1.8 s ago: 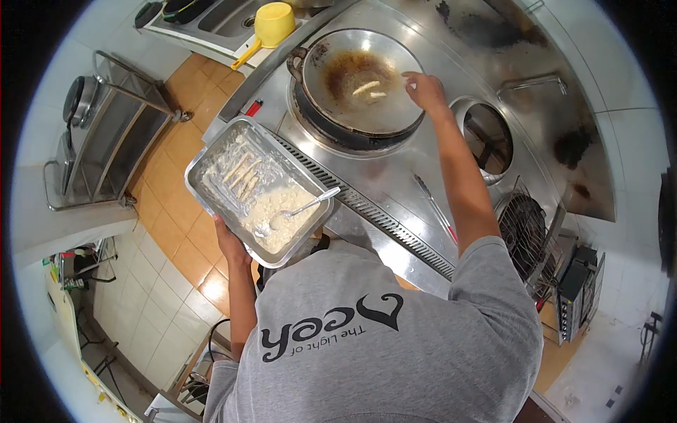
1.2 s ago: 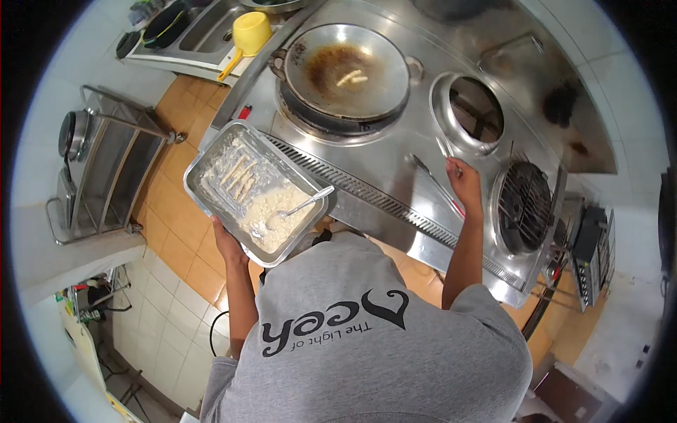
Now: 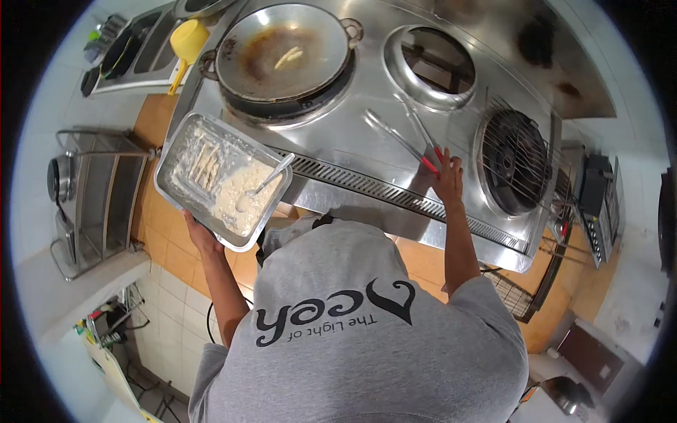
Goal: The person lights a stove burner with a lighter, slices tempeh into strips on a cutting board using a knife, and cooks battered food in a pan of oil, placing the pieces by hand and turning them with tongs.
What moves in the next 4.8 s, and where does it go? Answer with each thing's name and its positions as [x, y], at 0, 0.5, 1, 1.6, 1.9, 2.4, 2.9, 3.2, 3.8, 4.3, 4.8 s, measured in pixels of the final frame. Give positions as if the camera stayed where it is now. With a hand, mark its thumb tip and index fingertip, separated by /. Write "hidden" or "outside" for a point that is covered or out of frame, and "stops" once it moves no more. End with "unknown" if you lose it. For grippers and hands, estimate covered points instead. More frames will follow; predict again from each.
red-handled metal tongs: [415, 137] [414, 104] [354, 58] [351, 47] [357, 51] [362, 40] [356, 38] [359, 35] [353, 35] stops
long battered tempeh strip: [286, 57] [286, 57] [286, 57] [315, 53] [319, 52] [324, 36] [318, 37] [325, 41] [312, 45] stops
right hand: [434, 173]/[448, 147] [432, 150]/[432, 148] [378, 79]/[391, 90] [371, 65]/[385, 78] [372, 64]/[379, 76] [374, 51]/[376, 60] [373, 52]/[382, 65] [374, 51]/[389, 64] [371, 53]/[386, 62] [361, 52]/[375, 63] [364, 52]/[379, 62]

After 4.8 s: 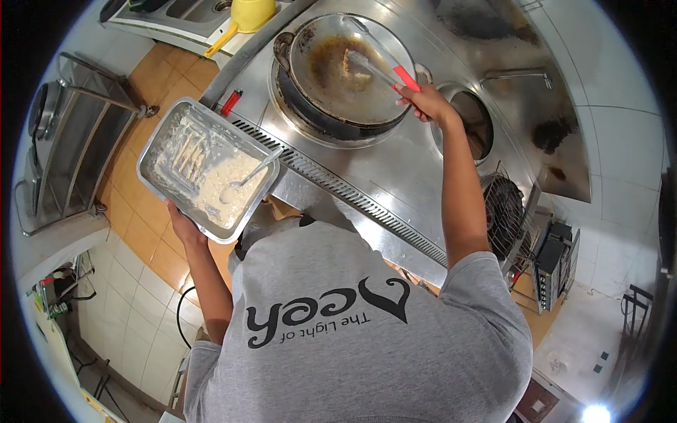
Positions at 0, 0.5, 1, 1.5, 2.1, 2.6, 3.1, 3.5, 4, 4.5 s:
red-handled metal tongs: [385, 60] [383, 68] [398, 74] [406, 97] [404, 88] [410, 79] [401, 76] [408, 93] [412, 102] [413, 97]
long battered tempeh strip: [346, 62] [351, 69] stops
short battered tempeh piece: [362, 76] [362, 76] [362, 76] [362, 76] [362, 76] [362, 71] [364, 78] [366, 85] [368, 94] [369, 87]
right hand: [395, 86]/[403, 98] [397, 90]/[405, 108] [412, 98]/[413, 108] [419, 113]/[419, 130] [419, 104]/[417, 120] [421, 97]/[421, 114] [411, 96]/[420, 110] [422, 114]/[429, 127] [429, 127]/[437, 141] [431, 125]/[438, 139]

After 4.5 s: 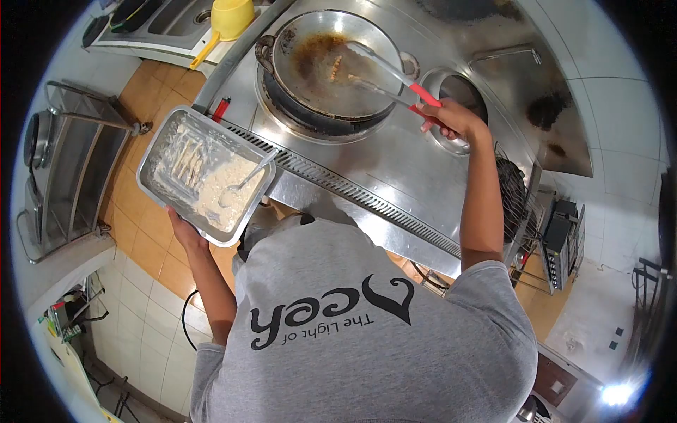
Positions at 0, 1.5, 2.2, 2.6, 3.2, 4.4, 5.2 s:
metal tray of batter and tempeh: [206, 176] [207, 177] [208, 178] [209, 182] [242, 174] stops
red-handled metal tongs: [396, 82] [388, 68] [419, 98] [426, 183] [413, 173] [405, 178] [403, 175]
left hand: [167, 204]/[180, 190] [167, 208]/[179, 192] [171, 214]/[186, 198] [170, 204]/[188, 192] [192, 207]/[197, 198] [276, 223]/[277, 222] [280, 218]/[280, 218]
right hand: [417, 106]/[426, 120] [401, 83]/[412, 99] [420, 148]/[428, 137] [419, 234]/[454, 218] [416, 217]/[444, 191] [417, 218]/[439, 191] [418, 216]/[436, 190]

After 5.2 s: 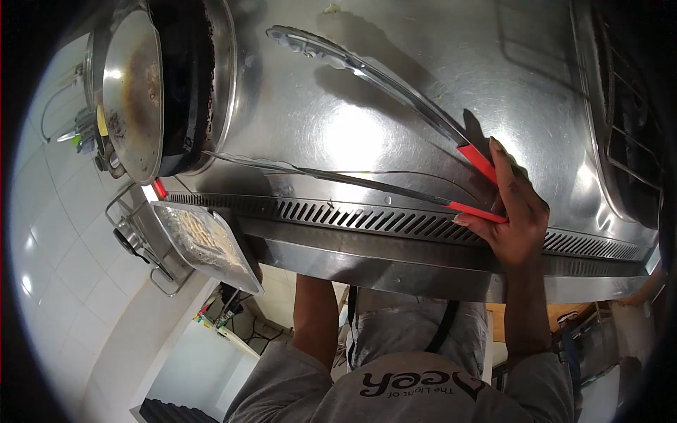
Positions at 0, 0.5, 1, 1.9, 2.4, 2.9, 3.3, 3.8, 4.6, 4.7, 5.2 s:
red-handled metal tongs: [386, 140] [383, 137] [385, 136] [385, 134] [384, 133] [299, 151] [126, 172] [146, 166] [143, 136] [140, 139] [148, 152]
long battered tempeh strip: [152, 82] [152, 82] [152, 82] [152, 82] [152, 82] [152, 82] [152, 82] [152, 82] [143, 96] [140, 99] [151, 116]
left hand: [321, 201]/[329, 193] [321, 199]/[330, 191] [321, 194]/[330, 187] [322, 187]/[331, 181] [321, 184]/[330, 178] [292, 249]/[302, 243] [294, 255]/[300, 248] [237, 244]/[242, 237] stops
right hand: [452, 224]/[492, 141] [452, 225]/[492, 142] [451, 226]/[493, 140] [452, 224]/[496, 138] [451, 223]/[490, 139] [429, 274]/[465, 194] [168, 214]/[137, 141] [174, 192]/[164, 163] [161, 158]/[161, 133] [161, 162]/[163, 140] [167, 175]/[165, 149]

